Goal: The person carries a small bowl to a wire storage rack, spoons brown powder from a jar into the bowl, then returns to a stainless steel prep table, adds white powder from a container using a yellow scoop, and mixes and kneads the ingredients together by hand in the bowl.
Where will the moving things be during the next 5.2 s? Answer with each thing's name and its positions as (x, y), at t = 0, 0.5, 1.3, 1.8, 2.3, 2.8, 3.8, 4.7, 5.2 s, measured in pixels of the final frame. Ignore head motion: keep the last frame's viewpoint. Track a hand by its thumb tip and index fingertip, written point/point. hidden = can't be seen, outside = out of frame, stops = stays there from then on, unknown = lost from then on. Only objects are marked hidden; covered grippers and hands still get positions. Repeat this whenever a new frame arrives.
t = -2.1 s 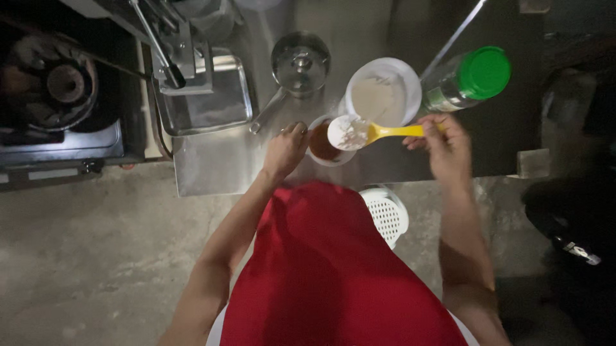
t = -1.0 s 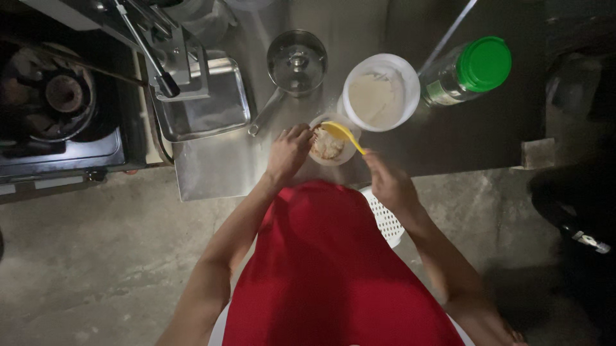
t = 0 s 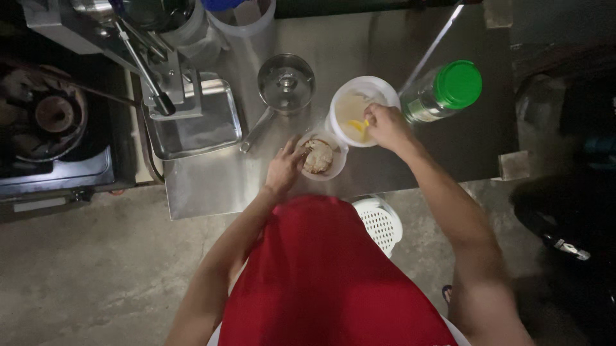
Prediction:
yellow plastic scoop: (360, 125) (377, 112) (365, 146) (330, 153) (366, 131) (367, 113) stops
left hand: (305, 160)/(308, 151) (304, 158)/(307, 149) (297, 156)/(295, 153) (300, 160)/(300, 153) (308, 165)/(309, 159) (314, 168)/(317, 164) (315, 186)/(295, 147) stops
right hand: (368, 118)/(367, 114) (414, 105)/(407, 106) (412, 139)/(405, 138) (356, 184)/(346, 175) (396, 158)/(394, 149) (324, 172)/(321, 158) (327, 167)/(328, 162) (332, 159)/(333, 155) (331, 165)/(331, 159)

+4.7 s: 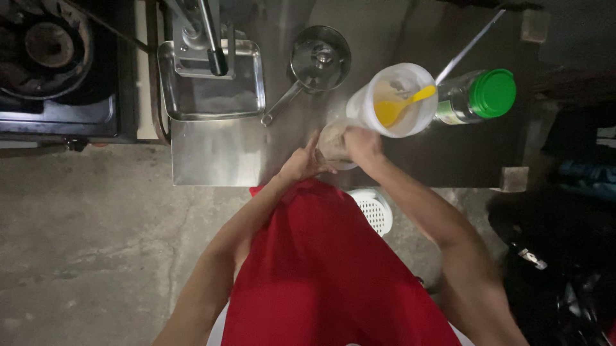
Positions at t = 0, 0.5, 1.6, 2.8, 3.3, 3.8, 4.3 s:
left hand: (333, 172)/(316, 127) (330, 171)/(317, 127) (332, 171)/(314, 126) (335, 171)/(312, 131) (335, 172)/(312, 129) (327, 175)/(310, 131) (326, 146)/(334, 136)
right hand: (348, 145)/(349, 141) (346, 151)/(346, 145) (347, 145)/(348, 144) (342, 151)/(344, 147) (345, 146)/(343, 140) (335, 137)/(332, 129) (408, 103)/(405, 93)

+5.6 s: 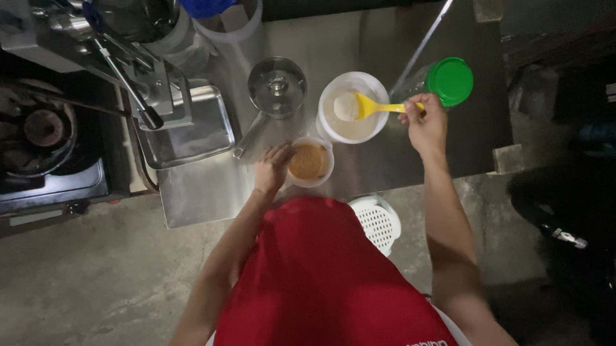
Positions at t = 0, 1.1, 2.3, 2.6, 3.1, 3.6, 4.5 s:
yellow plastic scoop: (375, 107) (328, 160) (359, 119) stops
left hand: (291, 157)/(293, 150) (288, 155)/(287, 148) (290, 168)/(297, 161) (298, 191)/(281, 156) stops
right hand: (408, 101)/(412, 100) (352, 173)/(352, 167) (306, 164)/(301, 154) (307, 164)/(304, 157) (309, 167)/(304, 164) (311, 171)/(313, 166) (308, 170)/(309, 165)

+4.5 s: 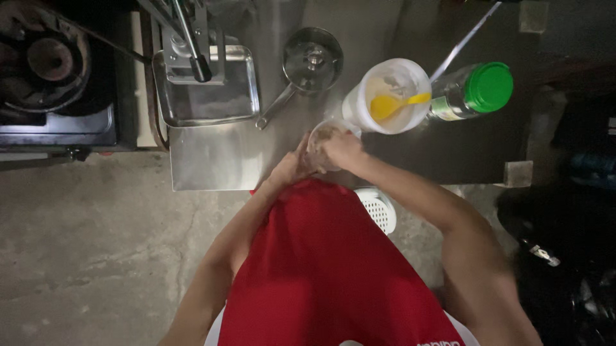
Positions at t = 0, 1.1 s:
right hand: (334, 147)/(335, 142) (323, 166)/(331, 151)

